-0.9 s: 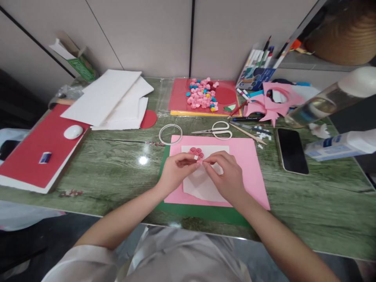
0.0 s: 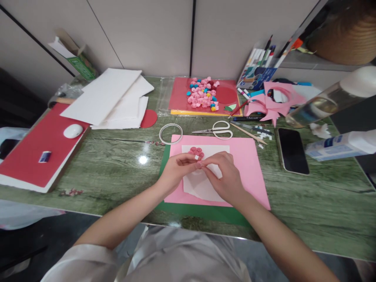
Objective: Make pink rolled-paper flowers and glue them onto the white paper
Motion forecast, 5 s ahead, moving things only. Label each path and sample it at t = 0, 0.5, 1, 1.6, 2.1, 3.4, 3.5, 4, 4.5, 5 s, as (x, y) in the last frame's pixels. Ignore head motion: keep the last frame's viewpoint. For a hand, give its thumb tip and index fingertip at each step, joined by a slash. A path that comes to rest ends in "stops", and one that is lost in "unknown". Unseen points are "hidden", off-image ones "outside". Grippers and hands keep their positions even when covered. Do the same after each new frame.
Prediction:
pink rolled-paper flower: (199, 164) (199, 164) (200, 164) (199, 163) (201, 162) (200, 161) (199, 160) (198, 160) (201, 162) (210, 169)
left hand: (201, 165)/(198, 160) (201, 166)/(198, 161) (201, 165)/(198, 161) (201, 165)/(198, 160) (200, 164)/(198, 160) (199, 162)/(196, 158) (198, 162)/(195, 157) (198, 162)/(195, 157) (199, 166)/(199, 153) (201, 176)/(210, 175)
right hand: (207, 167)/(203, 166) (206, 167)/(201, 165) (206, 167)/(203, 165) (206, 166)/(202, 165) (206, 166)/(204, 160) (205, 170)/(198, 163) (219, 160)/(217, 150) (270, 137)/(277, 126) (226, 153)/(226, 152) (211, 167)/(211, 171)

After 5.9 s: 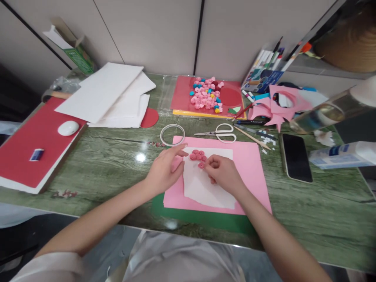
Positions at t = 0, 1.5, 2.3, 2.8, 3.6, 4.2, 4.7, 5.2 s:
pink rolled-paper flower: (201, 165) (201, 173) stops
left hand: (182, 166)/(188, 148) (183, 176)/(195, 164) (185, 181)/(199, 173) (185, 182)/(200, 173) (186, 183)/(199, 173) (181, 173)/(191, 166) (180, 171)/(189, 162) (179, 167)/(187, 159)
right hand: (205, 167)/(208, 171) (206, 175)/(208, 179) (205, 175)/(206, 180) (212, 179)/(209, 178) (213, 188)/(203, 174) stops

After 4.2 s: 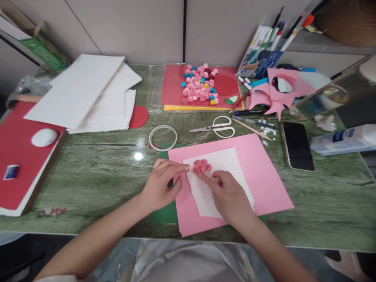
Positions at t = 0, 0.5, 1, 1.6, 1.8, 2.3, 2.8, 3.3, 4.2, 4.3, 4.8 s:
pink rolled-paper flower: hidden hidden hidden hidden hidden hidden hidden (203, 93) (209, 176) (209, 179) (213, 178)
small white tape piece: hidden hidden hidden (180, 154) (181, 157) (191, 143) (190, 144) (187, 144) (203, 162) (208, 167) (217, 172)
left hand: (179, 178)/(189, 170) (178, 175)/(187, 166) (176, 171)/(184, 161) (173, 168)/(180, 156) (176, 171)/(183, 159) (191, 161)/(194, 147) (191, 158)/(192, 148) (190, 157)/(189, 147) (210, 180)/(206, 166) (210, 182)/(211, 169) (208, 182)/(213, 175)
right hand: (218, 186)/(200, 175) (219, 188)/(202, 176) (217, 188)/(201, 176) (218, 187)/(201, 176) (218, 188)/(202, 177) (217, 190)/(203, 179) (211, 102)/(209, 90) (205, 93)/(208, 84) (219, 168)/(218, 163) (222, 169)/(223, 165) (222, 177)/(222, 172)

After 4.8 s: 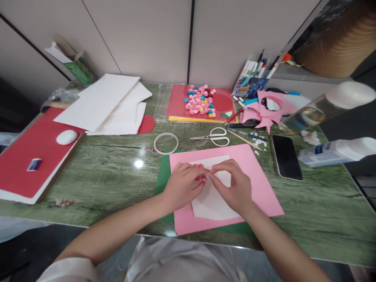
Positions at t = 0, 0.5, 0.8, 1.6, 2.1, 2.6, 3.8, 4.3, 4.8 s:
right hand: (214, 176)/(213, 169) (213, 177)/(215, 167) (214, 177)/(216, 167) (212, 178)/(210, 168) (211, 181)/(204, 172) (212, 180)/(206, 176) (210, 179)/(209, 180) (211, 178)/(213, 178) (211, 179)/(210, 182)

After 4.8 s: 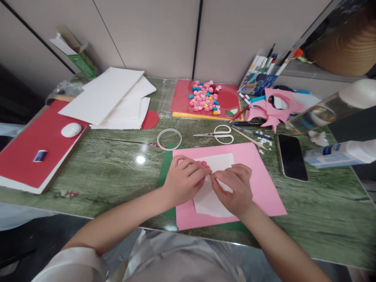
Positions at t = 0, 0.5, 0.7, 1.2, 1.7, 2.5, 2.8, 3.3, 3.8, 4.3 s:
pink rolled-paper flower: hidden (207, 176) (207, 176) (206, 176) (205, 173) (206, 176) (208, 178) (204, 167) stops
left hand: (200, 174)/(209, 173) (202, 176)/(210, 173) (203, 176)/(211, 173) (206, 179)/(211, 174) (207, 178)/(211, 170) (203, 177)/(209, 173) (209, 183)/(213, 173) (206, 172)/(207, 164) stops
right hand: (215, 176)/(214, 179) (218, 177)/(217, 183) (219, 179)/(215, 180) (219, 180)/(214, 181) (219, 179)/(215, 183) (216, 178)/(214, 184) (220, 181)/(216, 186) (215, 171)/(228, 156) (211, 171)/(221, 158) (211, 171)/(220, 158)

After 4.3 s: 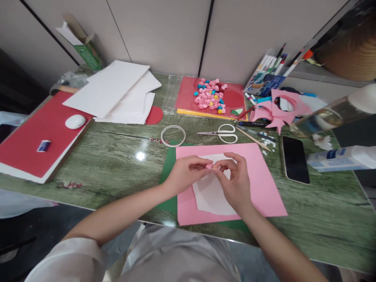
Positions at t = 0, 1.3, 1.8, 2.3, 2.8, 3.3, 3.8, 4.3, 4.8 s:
right hand: (215, 169)/(225, 156) (220, 175)/(223, 164) (223, 173)/(230, 160) (221, 177)/(229, 162) (233, 175)/(235, 159) (232, 173)/(234, 158) stops

